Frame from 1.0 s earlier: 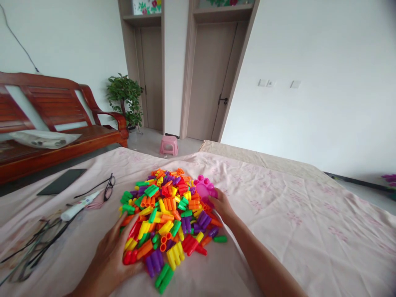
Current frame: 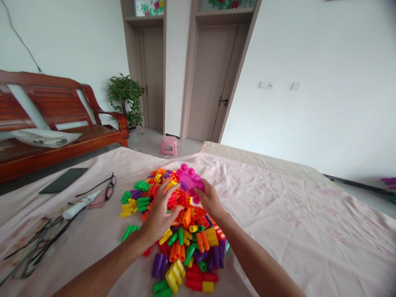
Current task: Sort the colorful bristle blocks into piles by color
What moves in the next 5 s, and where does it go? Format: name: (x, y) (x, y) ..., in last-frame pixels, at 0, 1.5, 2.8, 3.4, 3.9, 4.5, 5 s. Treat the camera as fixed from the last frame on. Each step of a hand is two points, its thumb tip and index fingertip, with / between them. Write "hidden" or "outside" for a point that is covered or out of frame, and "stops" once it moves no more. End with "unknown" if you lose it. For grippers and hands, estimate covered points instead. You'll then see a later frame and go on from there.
pink paw-shaped plastic plate: (189, 181) (215, 198) (214, 196) (208, 177) (198, 175) (203, 180) (234, 200)
pile of colorful plastic blocks: (179, 227) (181, 219) (181, 225) (177, 223) (176, 219) (180, 226) (180, 234)
left hand: (177, 203)/(180, 186) (204, 212)/(209, 202) (168, 194)/(170, 186) (155, 169)/(157, 169) (173, 169)/(176, 170) (188, 176)/(191, 172) (142, 214)/(145, 193)
right hand: (194, 189)/(193, 186) (220, 207)/(221, 207) (219, 204)/(219, 202) (212, 182)/(212, 181) (201, 180)/(202, 178) (208, 188)/(207, 184) (238, 203)/(237, 202)

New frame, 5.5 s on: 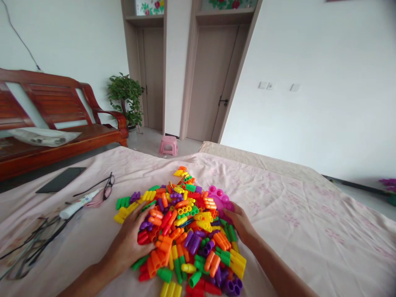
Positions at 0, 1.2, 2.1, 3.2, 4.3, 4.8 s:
pink paw-shaped plastic plate: hidden (237, 210) (224, 206) (234, 200) (239, 196) (240, 197)
pile of colorful plastic blocks: (183, 233) (187, 232) (182, 219) (177, 210) (186, 213) (189, 214)
left hand: (152, 237)/(152, 206) (171, 285)/(179, 237) (205, 224)/(206, 216) (209, 205)/(213, 203) (212, 177)/(207, 178) (227, 190)/(225, 190)

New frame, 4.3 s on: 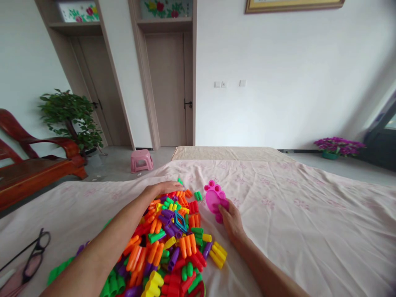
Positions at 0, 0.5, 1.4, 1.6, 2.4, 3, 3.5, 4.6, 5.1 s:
pink paw-shaped plastic plate: (215, 200) (215, 199) (214, 199) (214, 199) (211, 199) (213, 199) (210, 198) (182, 200) (193, 186)
pile of colorful plastic blocks: (161, 243) (163, 244) (162, 246) (165, 247) (171, 241) (171, 236) (174, 241) (164, 261) (166, 252)
left hand: (184, 188)/(181, 189) (201, 197)/(201, 196) (115, 239)/(119, 224) (131, 245)/(135, 223) (186, 289)/(184, 245) (131, 198)/(137, 190) (158, 193)/(166, 191) (125, 214)/(137, 206) (136, 211)/(144, 205)
right hand: (218, 204)/(217, 204) (219, 204)/(218, 202) (216, 207)/(216, 205) (216, 207)/(216, 205) (215, 210)/(213, 205) (216, 207)/(214, 206) (213, 208)/(211, 202) (189, 216)/(184, 208) (200, 196)/(197, 193)

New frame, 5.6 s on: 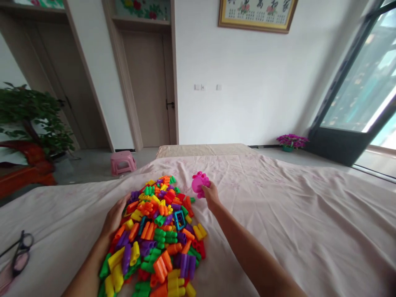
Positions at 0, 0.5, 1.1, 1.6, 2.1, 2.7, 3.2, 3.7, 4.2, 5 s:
pink paw-shaped plastic plate: (200, 184) (175, 182) (127, 218) stops
pile of colorful plastic blocks: (156, 237) (156, 237) (156, 237) (156, 237) (156, 237) (156, 237) (156, 237) (156, 237) (154, 236) (152, 226)
orange plastic block: hidden hidden (194, 204) (202, 191) (202, 189) (206, 175) stops
green plastic block: (192, 200) (192, 200) (192, 200) (192, 200) (192, 200) (192, 200) (190, 201) (217, 179) stops
left hand: (125, 201)/(131, 197) (109, 208)/(120, 202) (122, 210)/(123, 202) (116, 209)/(118, 205) (119, 206)/(121, 205) unknown
right hand: (201, 186)/(201, 183) (182, 181)/(180, 178) (194, 210)/(191, 203) (203, 193)/(201, 187) (203, 192)/(200, 190) (202, 182)/(199, 178) (191, 208)/(187, 200) (218, 180)/(217, 176) (184, 195)/(181, 185) (190, 185)/(183, 185)

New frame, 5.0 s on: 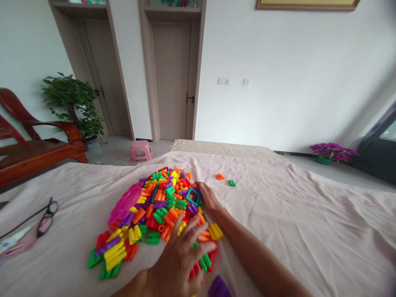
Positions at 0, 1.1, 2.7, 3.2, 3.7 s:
pile of colorful plastic blocks: (158, 218) (156, 209) stops
purple plastic block: hidden (203, 187) (264, 184) stops
left hand: (203, 264)/(213, 246) (138, 183)/(141, 181) unknown
right hand: (201, 184)/(194, 183) (200, 190)/(198, 183) (262, 184)/(264, 181) (234, 188)/(230, 184) (235, 182)/(229, 178)

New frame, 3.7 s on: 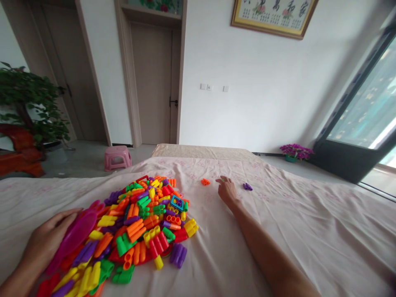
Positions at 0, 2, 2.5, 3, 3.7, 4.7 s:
orange plastic block: (173, 182) (173, 182) (173, 182) (173, 182) (173, 182) (212, 181)
right hand: (220, 186)/(214, 182) (187, 207)/(182, 200) (209, 185)/(207, 180) (207, 187)/(203, 183) (180, 185)/(176, 176) (213, 182)/(212, 179)

